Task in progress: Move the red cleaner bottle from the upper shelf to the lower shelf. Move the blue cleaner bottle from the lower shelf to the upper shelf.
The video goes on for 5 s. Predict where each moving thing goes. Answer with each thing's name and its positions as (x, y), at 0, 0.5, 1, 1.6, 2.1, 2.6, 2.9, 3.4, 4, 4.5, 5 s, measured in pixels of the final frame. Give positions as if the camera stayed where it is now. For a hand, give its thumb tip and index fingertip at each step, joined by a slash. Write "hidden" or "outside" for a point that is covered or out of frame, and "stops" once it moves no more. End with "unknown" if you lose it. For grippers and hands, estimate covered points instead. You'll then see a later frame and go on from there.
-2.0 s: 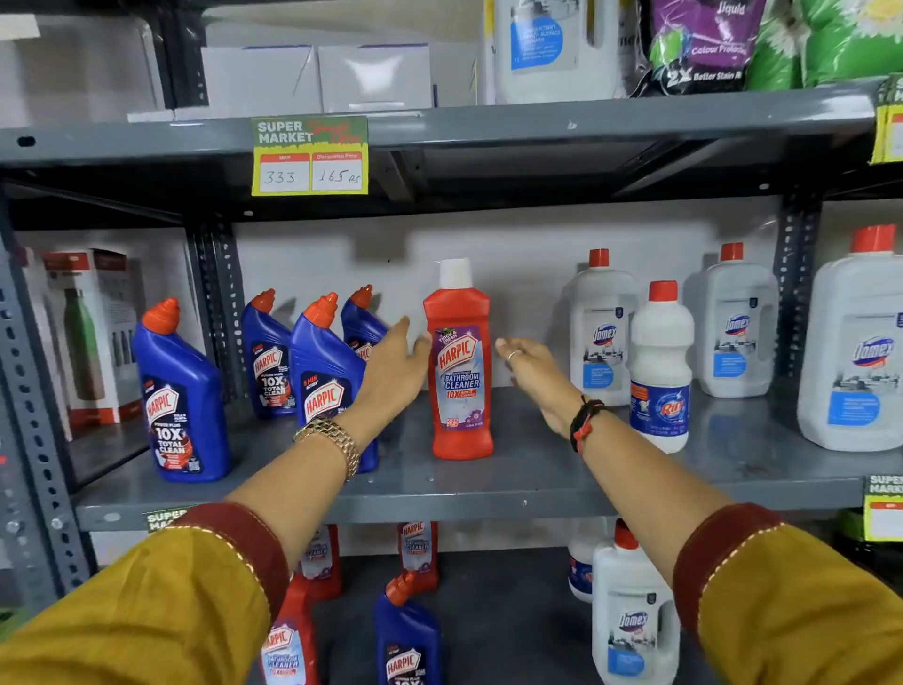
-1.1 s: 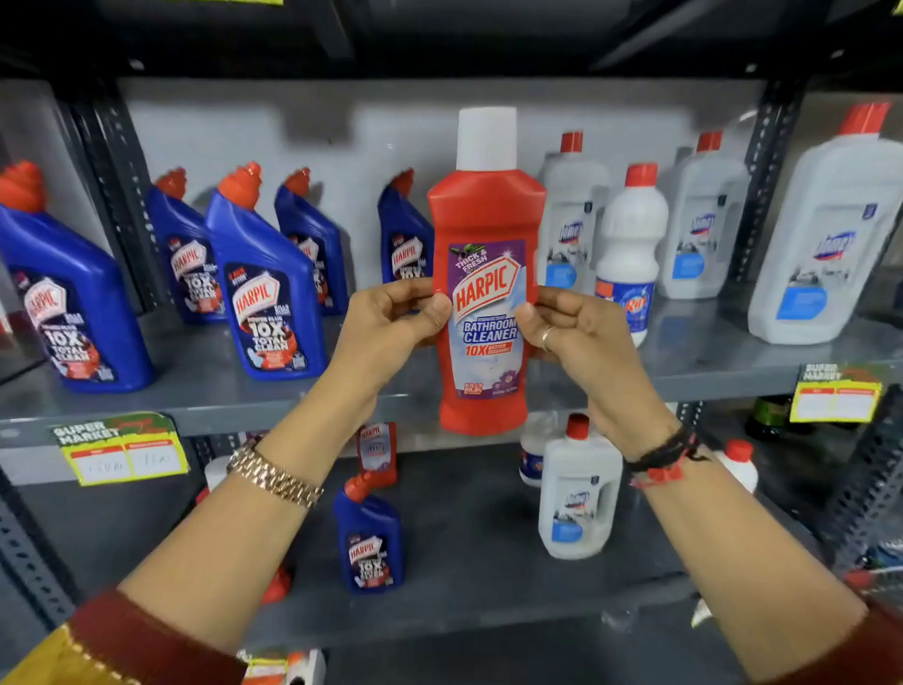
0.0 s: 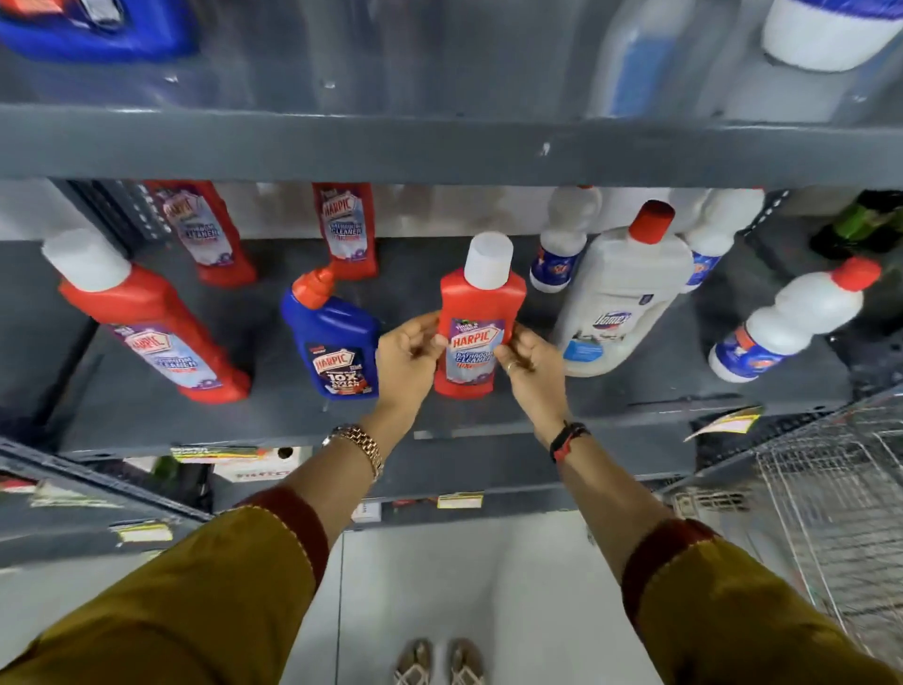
blue Harpic cleaner bottle: (334, 343) (334, 343) (335, 343) (370, 373) outside outside outside outside outside outside outside
left hand: (439, 336)/(441, 313) (401, 377)/(399, 362) (314, 368)/(306, 340) (358, 398)/(354, 358) outside outside unknown
right hand: (495, 347)/(492, 323) (512, 383)/(510, 368) (374, 403)/(378, 359) (397, 410)/(404, 366) outside outside outside (389, 6)/outside (395, 10)/outside outside (478, 373)/(510, 336)

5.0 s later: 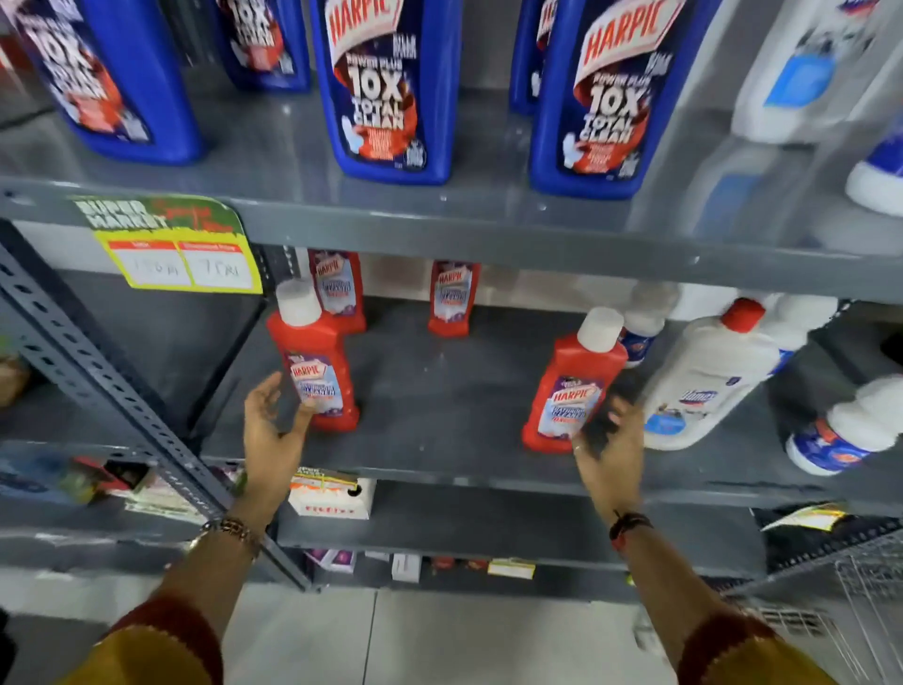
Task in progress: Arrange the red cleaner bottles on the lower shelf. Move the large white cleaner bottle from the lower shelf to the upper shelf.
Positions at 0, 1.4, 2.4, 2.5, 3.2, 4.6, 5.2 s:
red Harpic cleaner bottle: (574, 390) (445, 371) (453, 368) stops
large white Domex bottle: (705, 381) (705, 381) (705, 381) (705, 381) (711, 383) (812, 24) (733, 36)
left hand: (312, 406)/(281, 381) (333, 421)/(325, 399) (320, 448)/(300, 428) (355, 460)/(345, 440) (676, 398)/(669, 383) outside (858, 166)/(813, 51)
right hand: (572, 433)/(602, 403) (433, 433)/(450, 406) (542, 468)/(541, 444) (593, 489)/(586, 463) (721, 411)/(716, 391) outside outside

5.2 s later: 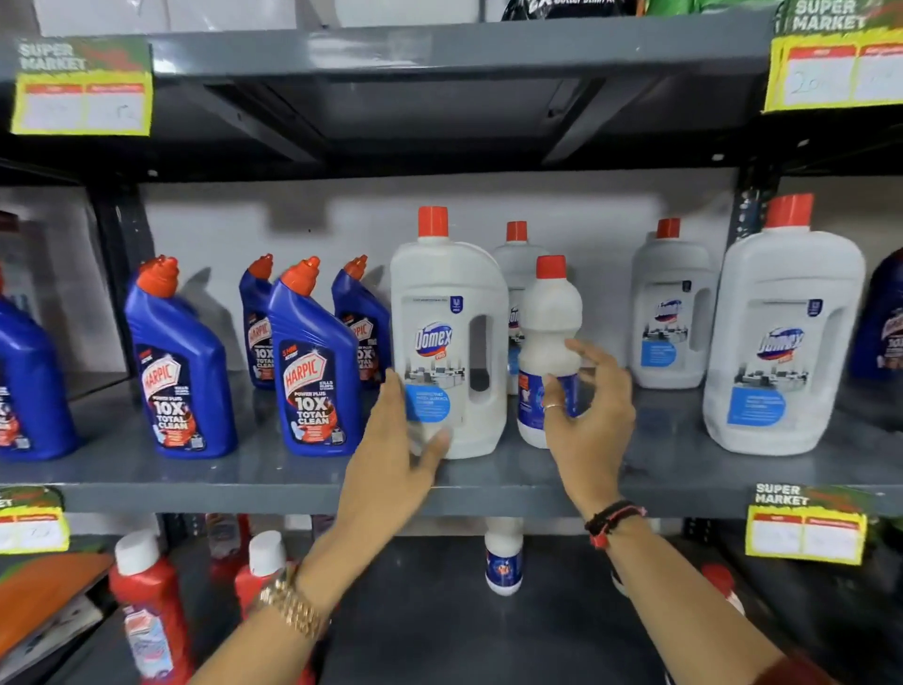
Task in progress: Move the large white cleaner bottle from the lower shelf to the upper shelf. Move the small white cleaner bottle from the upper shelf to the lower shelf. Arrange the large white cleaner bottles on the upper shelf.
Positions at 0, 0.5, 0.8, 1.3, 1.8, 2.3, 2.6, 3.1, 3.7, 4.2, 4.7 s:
small white Rin bottle: (547, 350) (551, 349) (587, 374) (545, 656) (530, 635) (520, 629) (518, 626) (516, 630) (517, 636) (525, 652) (525, 652)
left hand: (445, 429)/(406, 372) (435, 473)/(397, 431) (434, 479)/(400, 448) (433, 478)/(397, 448) (433, 475)/(403, 458) (432, 475)/(406, 458) (432, 475)/(406, 457) (433, 475)/(406, 458) (434, 476)/(407, 460) (436, 466)/(410, 456) (427, 418)/(422, 411)
right hand: (549, 382)/(572, 344) (516, 417)/(554, 393) (537, 480)/(585, 437) outside/(545, 669) outside/(533, 658) outside/(531, 661) outside/(526, 660) outside/(525, 666) outside/(549, 662) (595, 472)/(597, 458) (484, 417)/(480, 390)

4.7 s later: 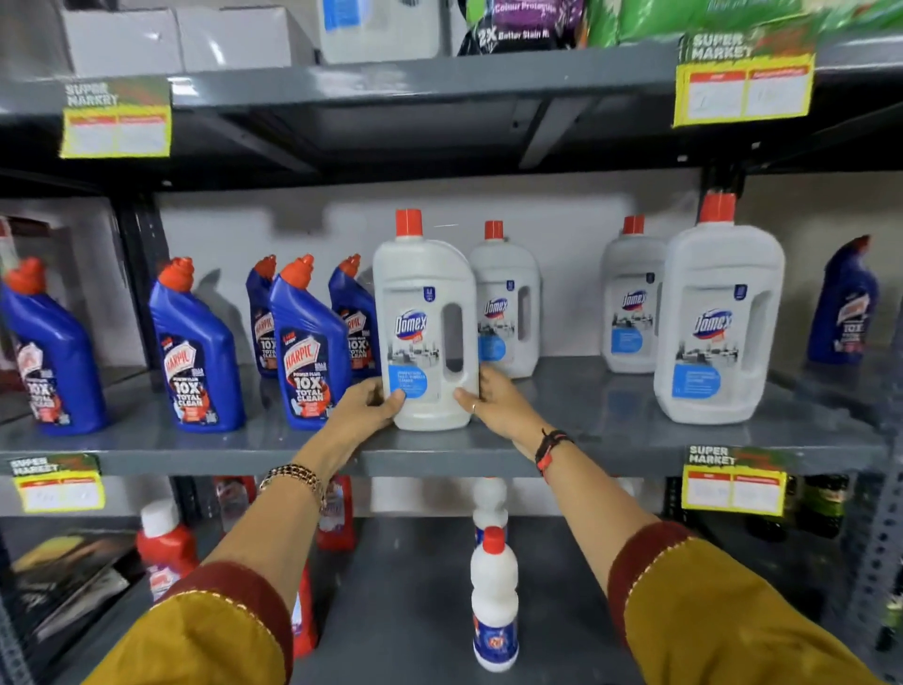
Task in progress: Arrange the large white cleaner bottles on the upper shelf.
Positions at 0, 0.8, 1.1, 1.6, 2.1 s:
large white Domex bottle: (425, 329) (511, 326) stops
left hand: (407, 394)/(405, 390) (490, 392)/(479, 382) stops
right hand: (456, 393)/(455, 370) (545, 394)/(546, 372) (551, 393)/(550, 375) stops

